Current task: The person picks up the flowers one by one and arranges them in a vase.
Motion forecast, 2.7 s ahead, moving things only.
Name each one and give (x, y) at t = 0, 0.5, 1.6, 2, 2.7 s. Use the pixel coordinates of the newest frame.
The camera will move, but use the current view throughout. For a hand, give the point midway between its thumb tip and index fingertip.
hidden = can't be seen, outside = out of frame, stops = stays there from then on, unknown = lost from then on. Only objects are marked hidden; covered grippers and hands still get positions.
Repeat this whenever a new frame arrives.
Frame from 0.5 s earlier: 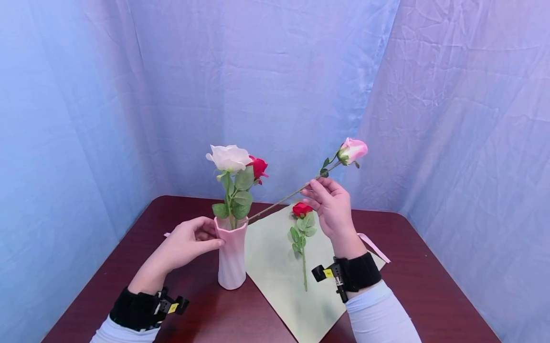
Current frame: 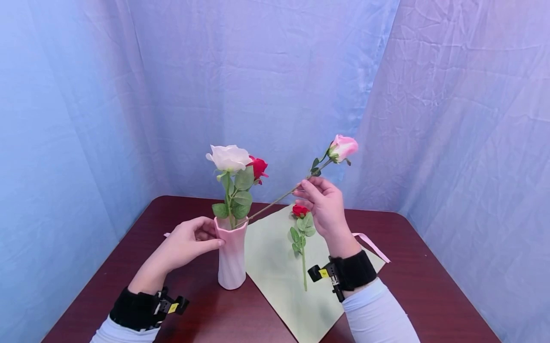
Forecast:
pink rose: (309, 177) (302, 176) (285, 179) (276, 183) (256, 191)
right hand: (306, 183) (297, 184) (278, 190) (269, 193) (253, 202)

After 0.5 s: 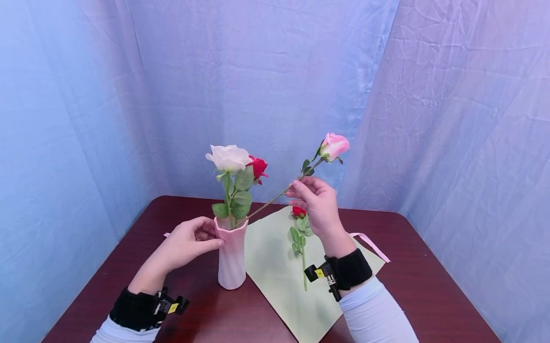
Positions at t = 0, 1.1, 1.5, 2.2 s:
pink rose: (302, 176) (285, 179) (275, 183) (256, 191)
right hand: (297, 184) (278, 190) (269, 193) (253, 202)

